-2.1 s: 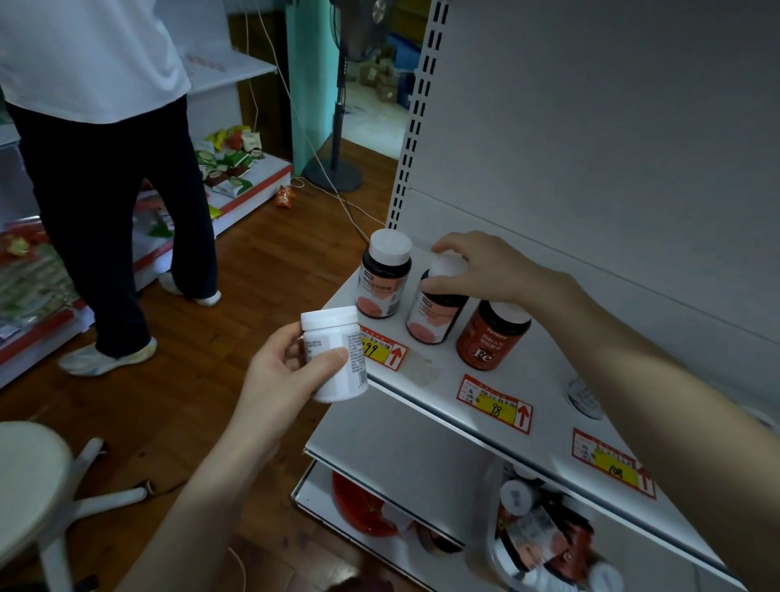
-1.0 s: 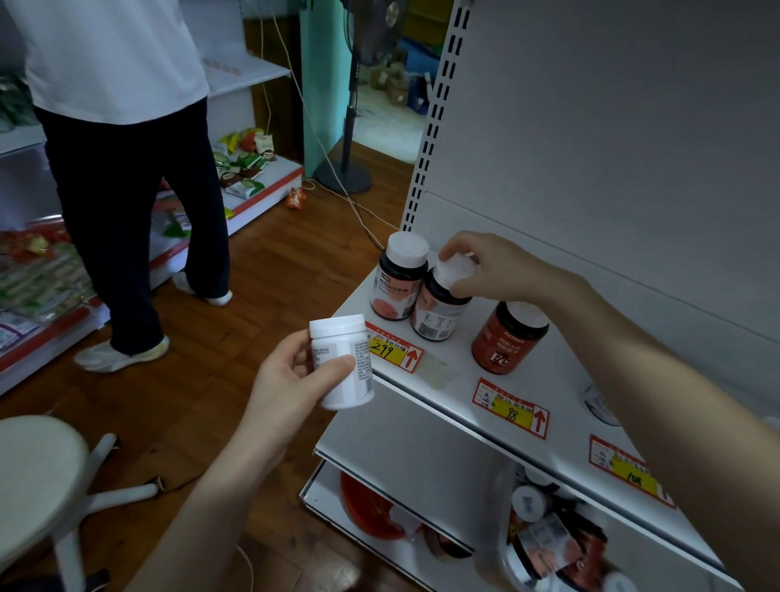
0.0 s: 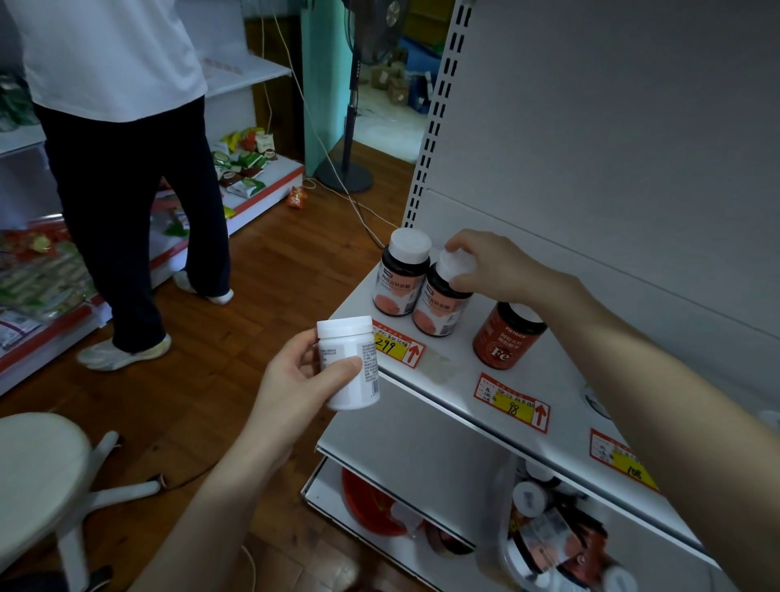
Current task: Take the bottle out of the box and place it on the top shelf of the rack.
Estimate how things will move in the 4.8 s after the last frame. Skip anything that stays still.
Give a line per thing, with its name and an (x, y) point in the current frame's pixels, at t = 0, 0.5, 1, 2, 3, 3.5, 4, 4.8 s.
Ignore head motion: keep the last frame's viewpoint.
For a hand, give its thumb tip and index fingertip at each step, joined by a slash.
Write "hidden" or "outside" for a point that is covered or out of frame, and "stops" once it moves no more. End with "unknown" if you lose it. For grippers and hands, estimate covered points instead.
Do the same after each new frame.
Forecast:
small white bottle: (349, 363) (370, 369) (504, 438) outside outside (755, 438) (665, 414) (667, 412)
left hand: (356, 361)/(343, 325) (379, 378)/(364, 321) (522, 454)/(510, 414) outside outside (684, 516)/(601, 466) (675, 523)/(584, 438) outside/(744, 517)
right hand: (449, 278)/(444, 238) (448, 258)/(449, 229) (511, 393)/(507, 396) outside outside outside (693, 407)/(684, 381) outside

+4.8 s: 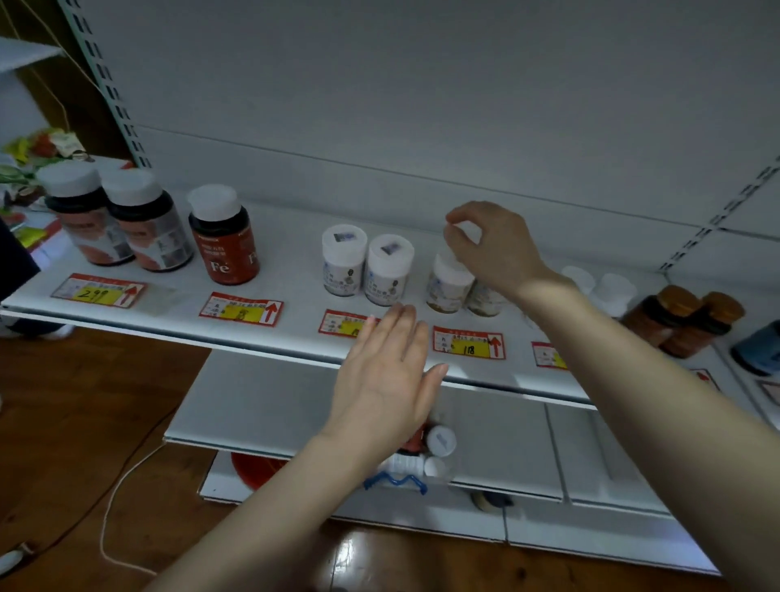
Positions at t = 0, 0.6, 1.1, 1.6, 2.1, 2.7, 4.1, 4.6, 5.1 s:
red Fe supplement bottle: hidden (642, 430) (642, 430) (642, 430) (642, 430) (635, 430) (715, 434) (708, 437) (729, 454)
brown bottle with blue label: hidden (629, 406) (629, 406) (629, 406) (629, 406) (629, 406) (637, 410) (627, 410) (674, 425)
left hand: (437, 360)/(414, 330) outside/(771, 493) outside outside (772, 541)/(729, 528) (647, 462)/(626, 433) (654, 425)/(636, 403) (633, 420)/(620, 403) (683, 432)/(676, 431)
right hand: (450, 219)/(446, 210) outside outside outside (776, 495)/(759, 475) (634, 442)/(635, 413) (711, 438)/(721, 424) (704, 442)/(713, 426) (724, 458)/(735, 444)

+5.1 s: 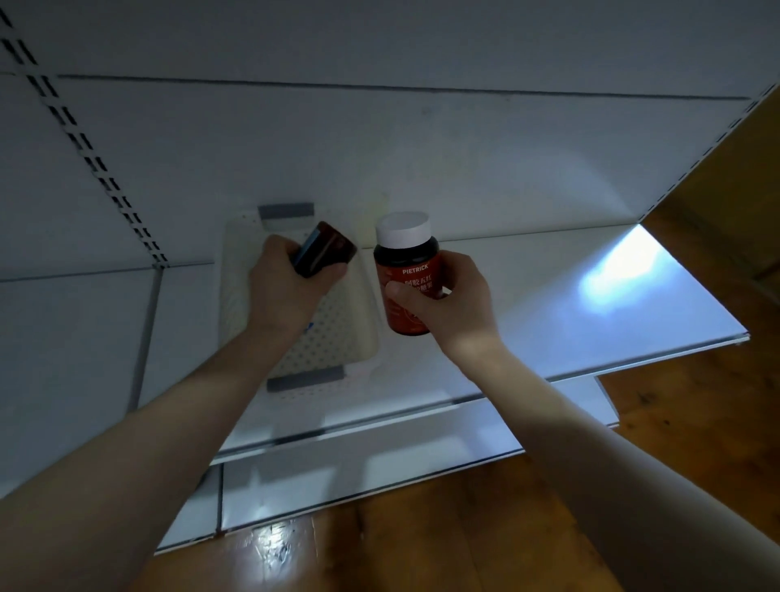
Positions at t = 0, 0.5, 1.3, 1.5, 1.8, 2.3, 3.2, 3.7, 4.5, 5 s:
red Fe supplement bottle: (408, 275) (435, 380) hidden hidden hidden hidden hidden hidden hidden hidden
brown bottle with blue label: (319, 253) (312, 421) hidden hidden hidden hidden hidden hidden hidden hidden
left hand: (340, 263)/(311, 262) (341, 419)/(283, 400) unknown
right hand: (391, 285)/(420, 254) (409, 386)/(457, 330) unknown

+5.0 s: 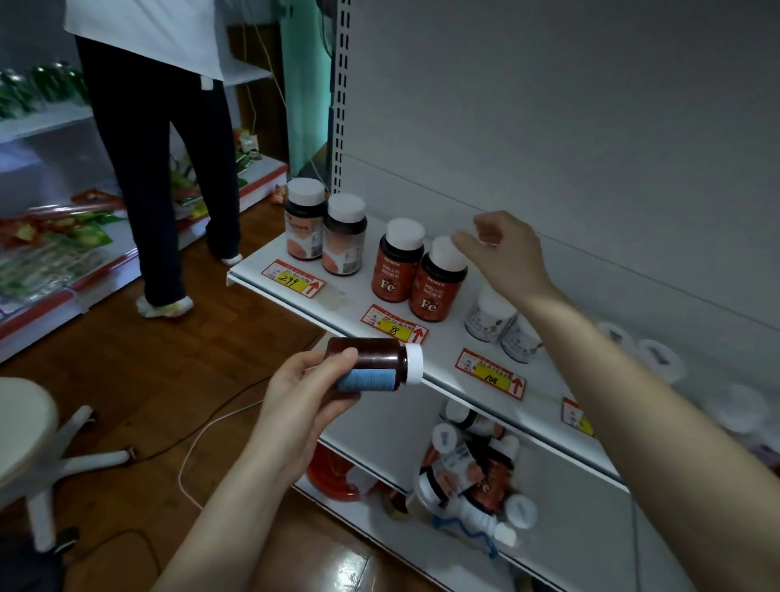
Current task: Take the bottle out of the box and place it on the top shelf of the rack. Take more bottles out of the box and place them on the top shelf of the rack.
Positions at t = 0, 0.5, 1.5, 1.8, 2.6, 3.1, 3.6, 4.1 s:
brown bottle with blue label: (373, 365) (541, 386) outside outside outside outside outside outside
left hand: (353, 351)/(350, 349) (526, 375)/(520, 371) outside outside outside outside outside outside
right hand: (454, 229)/(471, 217) (586, 327)/(565, 350) outside outside outside outside outside outside

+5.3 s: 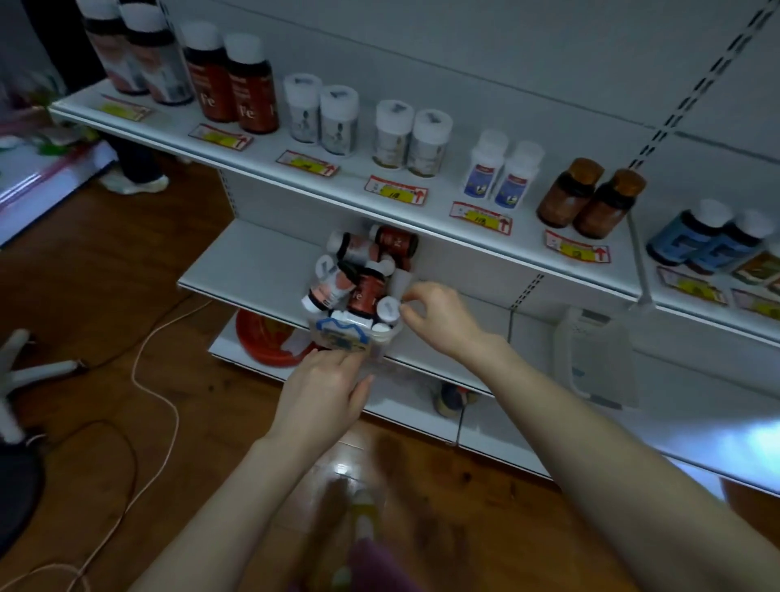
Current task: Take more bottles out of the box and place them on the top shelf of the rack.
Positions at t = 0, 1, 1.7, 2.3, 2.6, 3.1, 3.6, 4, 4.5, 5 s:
dark bottle with pink and white label: (330, 288) (340, 283) (322, 292) (307, 303) (295, 269) (240, 216) (229, 202) (257, 173) (260, 163) (252, 135)
small white bottle: (388, 310) (389, 311) (389, 311) (402, 314) (411, 276) (369, 195) (336, 186) (336, 150) (343, 69) (324, 19)
left hand: (368, 382)/(359, 375) (342, 292)/(330, 265) (330, 297)/(321, 277) (318, 303)/(300, 271) (308, 268)/(286, 231) (255, 210)/(226, 168) (244, 195)/(211, 154) (271, 158)/(235, 127) (267, 144)/(235, 124) (259, 110)/(230, 95)
right hand: (404, 302)/(408, 304) (376, 313)/(389, 302) (376, 311)/(397, 293) (380, 325)/(410, 304) (381, 294)/(409, 272) (325, 212)/(354, 180) (312, 151)/(341, 159) (326, 134)/(343, 124) (346, 53)/(365, 41) (333, 3)/(351, 3)

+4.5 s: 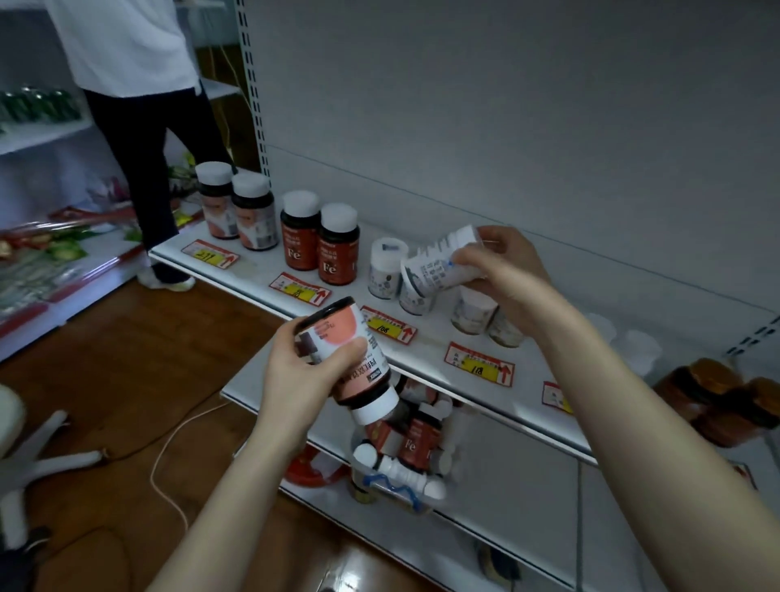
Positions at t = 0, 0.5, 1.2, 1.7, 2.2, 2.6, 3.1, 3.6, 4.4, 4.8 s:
dark bottle with pink and white label: (349, 358) (342, 325) (310, 301) (304, 302) (343, 272) (364, 266) (315, 260) (200, 230) (216, 161) (228, 109)
small white bottle: (444, 262) (428, 215) (405, 222) (400, 232) (404, 234) (404, 234) (404, 234) (404, 234) hidden hidden
left hand: (360, 342)/(329, 319) (355, 305)/(327, 286) (322, 284)/(297, 266) (317, 286)/(292, 267) (337, 252)/(336, 250) (325, 234)/(345, 250) (289, 282)/(282, 262) (158, 228)/(209, 257) (190, 246)/(188, 231) (201, 253)/(174, 226)
right hand: (449, 250)/(465, 233) (439, 202)/(454, 198) (390, 214)/(407, 195) (386, 227)/(398, 216) (416, 213)/(409, 221) (396, 258)/(399, 246) (359, 224)/(351, 222) (215, 175)/(221, 182) (230, 120)/(242, 111) (228, 78)/(243, 71)

